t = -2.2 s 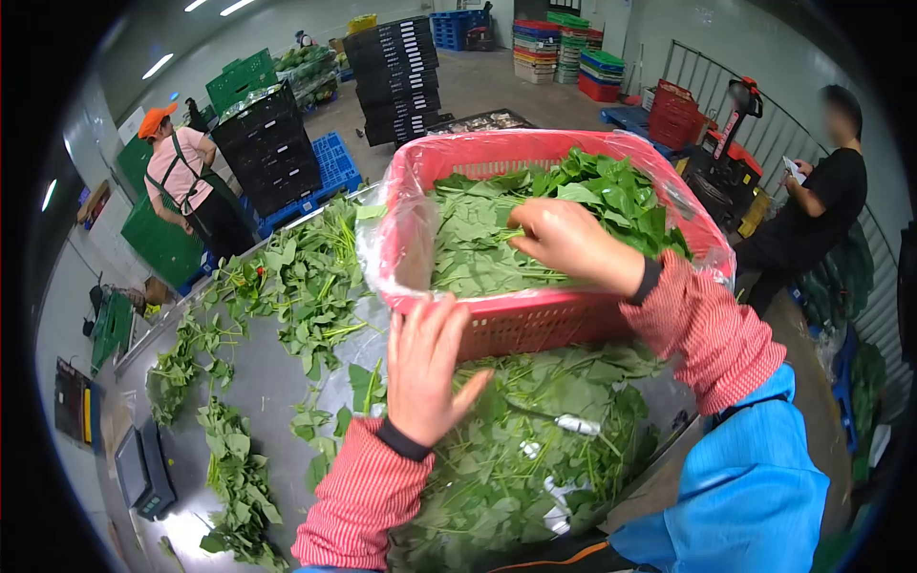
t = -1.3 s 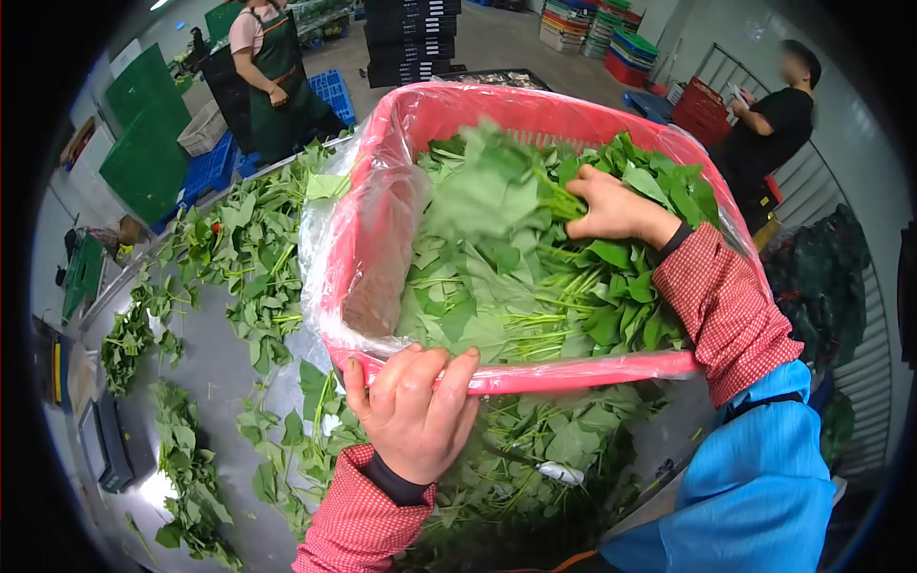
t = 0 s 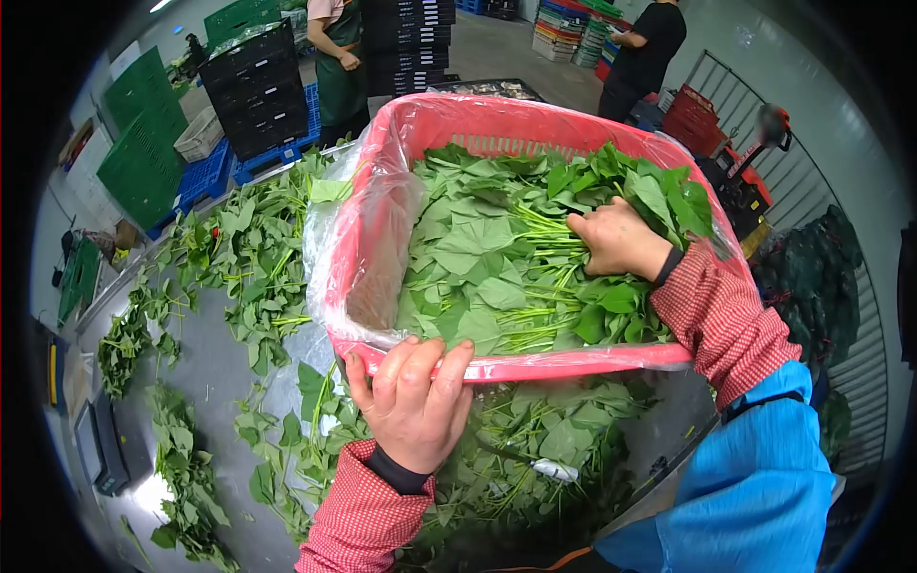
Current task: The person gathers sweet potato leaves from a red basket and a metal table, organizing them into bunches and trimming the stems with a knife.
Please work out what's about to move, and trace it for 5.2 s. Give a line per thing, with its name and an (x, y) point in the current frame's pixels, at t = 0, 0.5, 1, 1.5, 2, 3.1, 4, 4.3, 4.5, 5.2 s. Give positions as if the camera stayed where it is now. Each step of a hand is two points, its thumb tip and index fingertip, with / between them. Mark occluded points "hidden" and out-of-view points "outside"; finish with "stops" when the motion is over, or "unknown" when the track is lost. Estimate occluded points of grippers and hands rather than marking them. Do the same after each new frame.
bunch of sweet potato leaves: (523, 232) (601, 131) (533, 180) (615, 111) (568, 68) (243, 263) (369, 567) outside outside outside
white-handled knife: (536, 463) (536, 463) (536, 463) (536, 463) (536, 463) (536, 463) (536, 463) (513, 455) (524, 473) (499, 486)
left hand: (454, 384)/(462, 349) (456, 380)/(467, 347) (458, 383)/(465, 346) (496, 410)/(502, 355) (551, 406)/(551, 333) (134, 257)/(132, 204) (357, 552)/(352, 529) (403, 560)/(401, 533) (408, 556)/(407, 532) outside/(402, 555)
right hand: (595, 263)/(586, 234) (623, 190)/(615, 167) (574, 248)/(569, 210) (602, 172)/(589, 147) (613, 148)/(577, 122) (556, 218)/(551, 216) (478, 485)/(479, 458) (535, 469)/(538, 461) (540, 481)/(541, 472) (518, 500)/(523, 500)

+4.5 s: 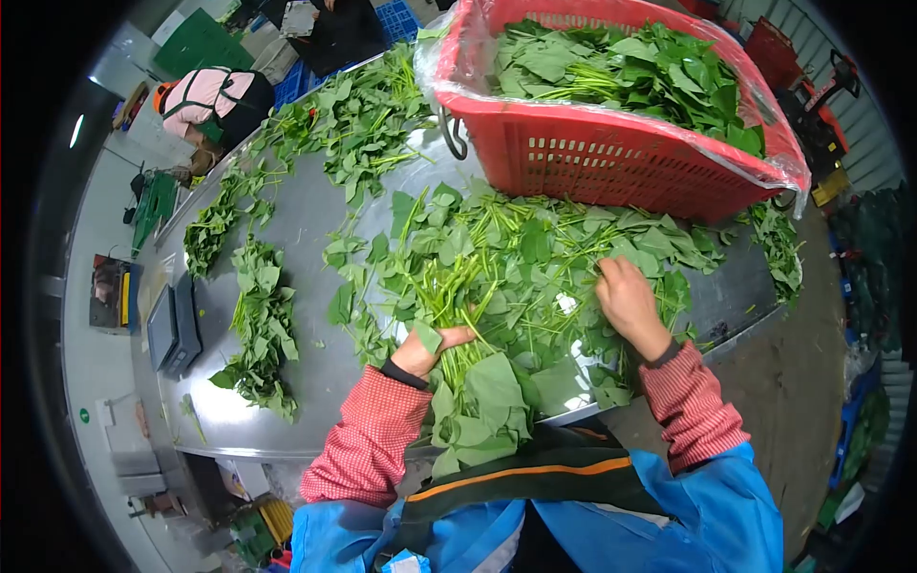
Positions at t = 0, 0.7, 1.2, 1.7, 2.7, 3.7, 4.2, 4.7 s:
bunch of sweet potato leaves: (466, 365) (441, 370) (450, 361) (435, 331) (469, 312) (415, 314) (428, 325) (421, 326)
white-handled knife: (590, 272) (566, 283) (550, 271) (605, 287) stops
left hand: (470, 329)/(473, 312) (447, 338)/(465, 323) (457, 327)/(454, 293) (412, 271)/(417, 257) (499, 357)/(467, 313) (395, 364)/(365, 307) (378, 375)/(379, 320) (392, 383)/(365, 321)
right hand: (605, 279)/(605, 270) (582, 302)/(587, 300) (571, 290)/(576, 292) (560, 285)/(574, 226) (475, 342)/(473, 323) (480, 312)/(486, 305) (492, 286)/(496, 286) (543, 249)/(545, 241)

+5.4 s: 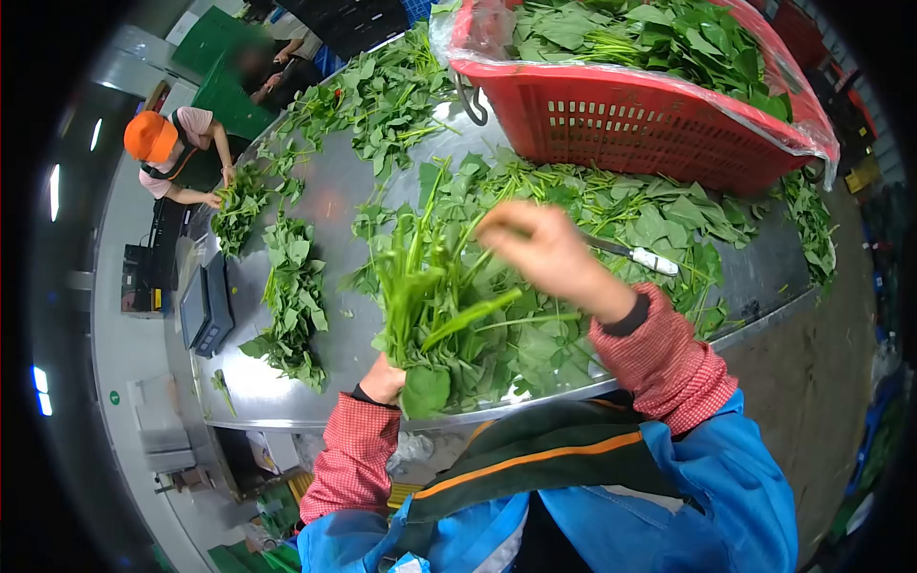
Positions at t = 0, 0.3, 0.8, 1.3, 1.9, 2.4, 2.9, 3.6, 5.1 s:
bunch of sweet potato leaves: (427, 315) hidden hidden hidden hidden hidden hidden (431, 314) (453, 327)
right hand: (499, 226)/(497, 218) (508, 282)/(510, 233) (568, 208)/(572, 205) (462, 297)/(457, 288) (477, 276)/(483, 279) (457, 263)/(467, 267) (454, 262)/(453, 246) (542, 188)/(547, 177) (506, 271)/(499, 243)

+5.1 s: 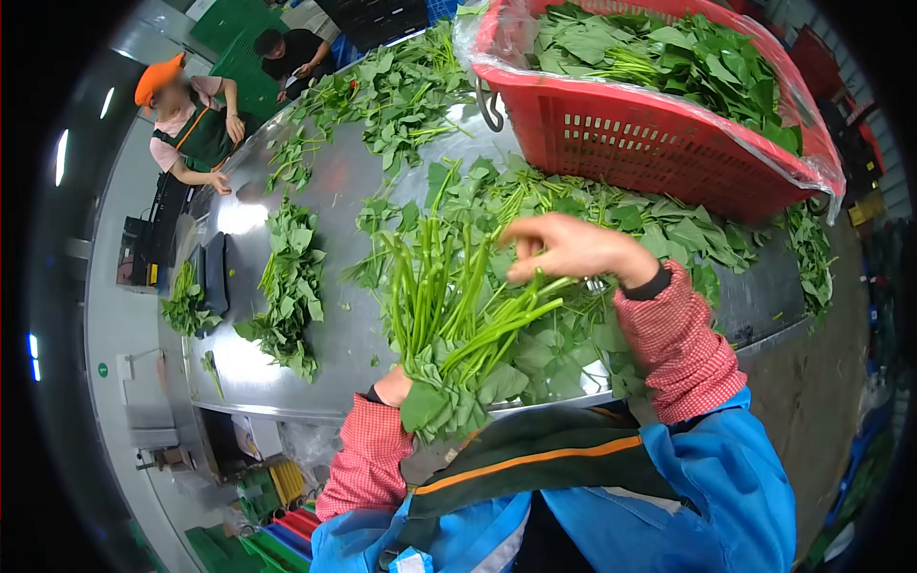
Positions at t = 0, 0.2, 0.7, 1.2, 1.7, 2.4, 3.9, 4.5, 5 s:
bunch of sweet potato leaves: (451, 329) (446, 335) (396, 312) (402, 319) (367, 325) (455, 319) (379, 283) (421, 334) (423, 337)
left hand: (446, 384)/(455, 350) (437, 383)/(446, 347) (402, 352)/(421, 332) (404, 352)/(422, 329) (390, 351)/(405, 323) (464, 374)/(473, 342) (348, 325)/(402, 316) (437, 391)/(449, 363) (433, 397)/(448, 372)
right hand: (511, 279)/(506, 250) (535, 258)/(533, 255) (515, 328)/(507, 314) (480, 283)/(484, 306) (560, 321)/(570, 312) (456, 240)/(457, 233) (397, 357)/(359, 355) (448, 352)/(452, 363) (466, 365)/(462, 369)

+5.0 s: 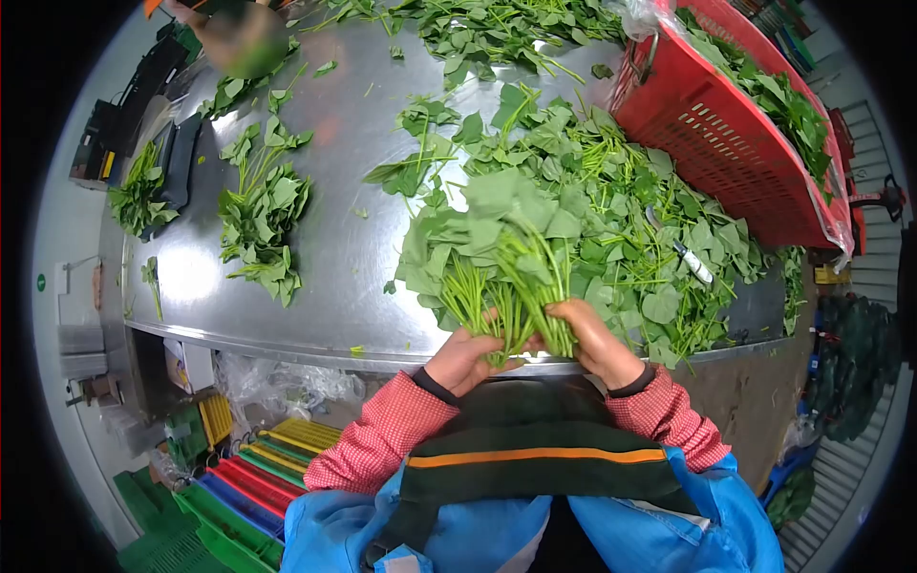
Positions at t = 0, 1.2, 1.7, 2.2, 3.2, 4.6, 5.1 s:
bunch of sweet potato leaves: (494, 265) (505, 269) (508, 270) (502, 272) (346, 162) (294, 102) (294, 102)
left hand: (503, 340)/(516, 312) (531, 324)/(543, 312) (543, 326)/(548, 308) (534, 325)/(546, 309) (408, 227)/(410, 221) (251, 139)/(251, 95) (549, 84)/(581, 52)
right hand: (547, 307)/(531, 312) (573, 278)/(579, 282) (552, 313)/(552, 316) (556, 307)/(555, 297) (520, 316)/(522, 311) (414, 237)/(415, 231) (598, 176)/(596, 160)

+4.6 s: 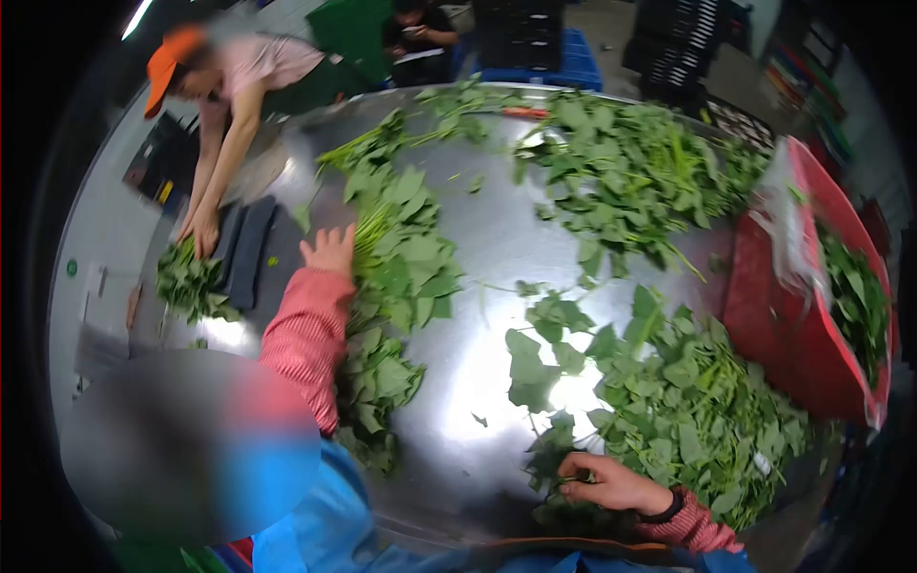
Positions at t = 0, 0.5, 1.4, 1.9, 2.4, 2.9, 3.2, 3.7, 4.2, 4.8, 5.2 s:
red plastic basket with liner: (810, 286) (810, 286) (803, 277) (811, 291) (828, 289) (844, 296) (851, 303) (869, 347) stops
bunch of sweet potato leaves: hidden (864, 313) (802, 281) (860, 214) (807, 306) (827, 246) hidden hidden (763, 462) (652, 482) (651, 486)
small sprig of sweet potato leaves: hidden hidden hidden hidden hidden hidden hidden hidden (863, 400) (839, 355) hidden
left hand: (345, 281)/(348, 223) (731, 395)/(768, 370) (816, 350)/(839, 339) (815, 353)/(837, 339) (817, 352)/(838, 340) (816, 354)/(839, 339) (816, 357)/(842, 338) (890, 378)/(871, 293) (784, 474)/(785, 436) (665, 492)/(669, 484) (665, 494)/(665, 483)
right hand: (561, 490)/(557, 478) (737, 484)/(738, 462) (826, 319)/(830, 294) (865, 271)/(857, 261) (827, 356)/(829, 318) (849, 294)/(850, 272) (893, 267)/(890, 248) unknown

